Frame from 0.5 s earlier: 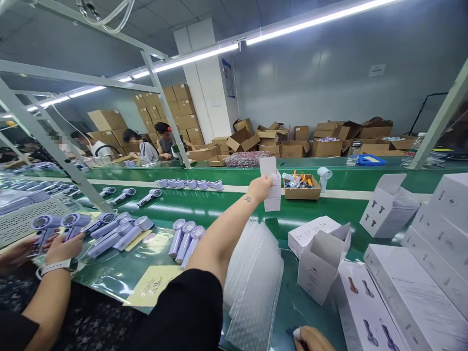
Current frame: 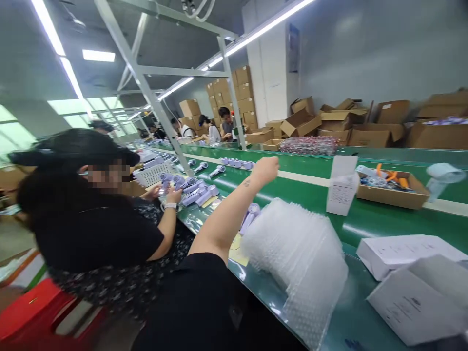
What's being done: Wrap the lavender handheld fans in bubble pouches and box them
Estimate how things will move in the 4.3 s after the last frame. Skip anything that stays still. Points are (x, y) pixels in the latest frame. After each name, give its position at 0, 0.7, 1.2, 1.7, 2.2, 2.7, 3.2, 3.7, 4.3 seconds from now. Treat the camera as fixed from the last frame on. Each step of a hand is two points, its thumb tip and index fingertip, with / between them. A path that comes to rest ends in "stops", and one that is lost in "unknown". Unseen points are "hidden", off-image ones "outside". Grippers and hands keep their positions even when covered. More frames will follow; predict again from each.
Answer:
white product box: (417, 307) (417, 307) (417, 307) (417, 307) (417, 307) (417, 307) (417, 307) (413, 319) (408, 334)
lavender handheld fan: hidden (264, 223) outside outside outside outside outside (400, 326) (374, 234)
clear bubble pouch: hidden hidden (323, 286) (364, 294) (385, 302) (411, 307) (370, 314) (412, 324) (366, 225)
left hand: (278, 171)/(277, 171) (254, 239)/(257, 248) (304, 324)/(299, 322) (365, 346)/(358, 343) outside outside outside (390, 282)/(385, 241) (338, 198)/(333, 202)

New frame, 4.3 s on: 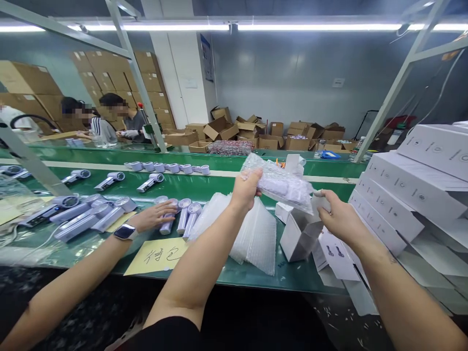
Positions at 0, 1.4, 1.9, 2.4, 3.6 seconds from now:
white product box: (300, 234) hidden hidden hidden (306, 174)
lavender handheld fan: (192, 218) (192, 218) (192, 218) hidden (309, 278)
left hand: (264, 170)/(261, 176) (289, 226)/(286, 207) (182, 217)/(182, 225) unknown

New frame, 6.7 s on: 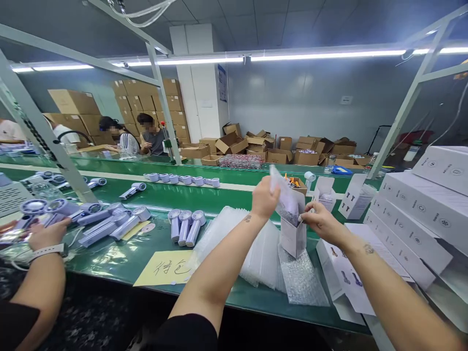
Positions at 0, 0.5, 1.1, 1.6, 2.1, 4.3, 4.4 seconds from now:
white product box: (293, 234) (301, 235) (282, 187) (321, 195) stops
lavender handheld fan: (195, 227) (195, 227) (198, 220) (225, 204) (360, 273) (303, 223) (297, 236)
clear bubble pouch: (285, 198) (315, 211) hidden hidden hidden hidden hidden
clear bubble pouch: (302, 278) (302, 278) (302, 278) (302, 278) (301, 265) (305, 229) (295, 238)
left hand: (281, 188)/(278, 184) (318, 217)/(311, 209) (201, 219)/(195, 222) (227, 207)/(222, 217) (319, 329)/(309, 308) (308, 231)/(302, 204) (290, 218)/(286, 213)
right hand: (305, 220)/(300, 220) (307, 228)/(315, 215) (284, 191)/(291, 177) (277, 191)/(280, 188) (357, 260)/(347, 253) (311, 207)/(311, 210) (318, 264)/(308, 240)

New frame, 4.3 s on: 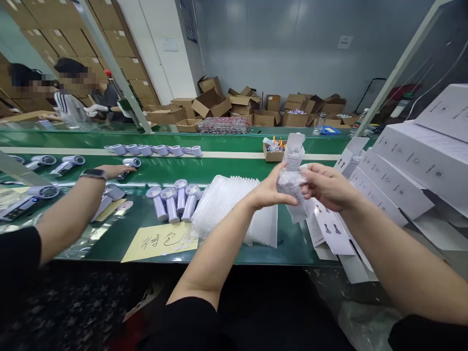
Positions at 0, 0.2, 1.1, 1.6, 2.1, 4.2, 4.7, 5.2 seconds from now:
white product box: (329, 230) (329, 230) (289, 212) (294, 216) (297, 223) (267, 156) (288, 156) (288, 156)
lavender handheld fan: (292, 187) (285, 200) (293, 175) (306, 180) (316, 195) hidden hidden hidden
lavender handheld fan: (191, 201) (191, 201) (191, 201) (191, 201) (191, 201) (188, 185) (316, 220) (325, 251)
clear bubble pouch: (294, 193) (284, 202) (287, 172) (282, 176) (288, 185) hidden hidden hidden
clear bubble pouch: hidden hidden hidden hidden hidden hidden (263, 210) (300, 210)
left hand: (299, 196)/(292, 167) (279, 184)/(274, 179) (274, 154)/(268, 155) (287, 156)/(279, 162) (304, 153)/(298, 157) (192, 186)/(187, 193) (263, 243)/(260, 243) (301, 227)/(300, 227)
right hand: (303, 170)/(302, 174) (306, 226)/(297, 204) (302, 192)/(301, 189) (302, 193)/(297, 181) (301, 195)/(298, 185) (271, 159)/(280, 151) (313, 209)/(309, 205) (331, 245)/(316, 231)

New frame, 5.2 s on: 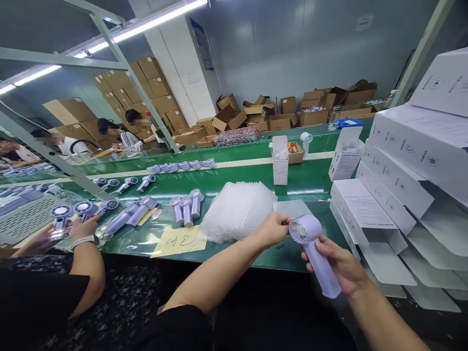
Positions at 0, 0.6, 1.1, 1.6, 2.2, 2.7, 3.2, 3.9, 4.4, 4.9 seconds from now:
white product box: (361, 208) (361, 208) (361, 208) (361, 208) (361, 208) (348, 198) (283, 226) (278, 218) (277, 155) (256, 160)
lavender handheld fan: (315, 254) (312, 264) (309, 252) (311, 228) (264, 201) (222, 217) (250, 187) (283, 208) hidden hidden
clear bubble pouch: (292, 212) (293, 202) (304, 200) (297, 216) (280, 207) (241, 210) (268, 181) (286, 204) (281, 146) hidden
left hand: (294, 229)/(293, 229) (293, 235)/(294, 237) (289, 236)/(294, 233) (294, 206)/(293, 205) (281, 221)/(278, 177) (222, 185)/(220, 186) (239, 170)/(239, 173) (300, 228)/(291, 206) (196, 193)/(195, 200) (175, 193)/(173, 200)
right hand: (316, 247)/(307, 234) (301, 246)/(301, 229) (307, 233)/(309, 230) (307, 220)/(310, 221) (281, 190)/(287, 203) (344, 220)/(337, 224) (295, 198)/(289, 184) (286, 225)/(294, 198) (276, 160)/(287, 139) (261, 156)/(269, 145)

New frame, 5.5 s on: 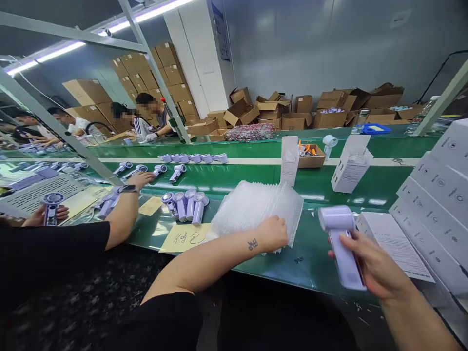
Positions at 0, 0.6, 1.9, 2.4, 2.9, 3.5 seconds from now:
white product box: (391, 244) (391, 244) (391, 244) (391, 244) (377, 234) (331, 226)
lavender handheld fan: (343, 246) (345, 282) (343, 268) (315, 202) (282, 203) (292, 190)
clear bubble pouch: (285, 214) (315, 218) (307, 217) (323, 202) (287, 201) (293, 188)
left hand: (279, 237)/(278, 239) (317, 231)/(318, 235) (322, 260)/(327, 262) (303, 173)/(303, 168) (277, 195)/(278, 193) (261, 176)/(262, 175)
right hand: (340, 233)/(334, 226) (335, 262)/(328, 249) (335, 250)/(340, 246) (345, 189)/(352, 192) (354, 245)/(359, 244) (324, 205)/(318, 188)

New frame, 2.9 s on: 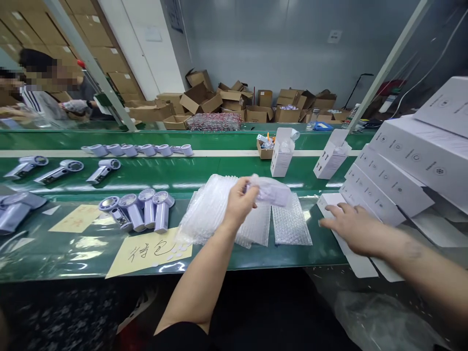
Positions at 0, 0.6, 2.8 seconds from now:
white product box: (335, 210) (304, 209) (265, 150)
lavender handheld fan: (269, 193) (280, 178) hidden
lavender handheld fan: (162, 210) (162, 210) (174, 195)
clear bubble pouch: (269, 191) (279, 177) hidden
left hand: (260, 186)/(259, 184) (246, 167)/(246, 166) (180, 202)/(176, 216)
right hand: (323, 222)/(326, 220) (301, 191)/(294, 176) (270, 170)/(269, 174)

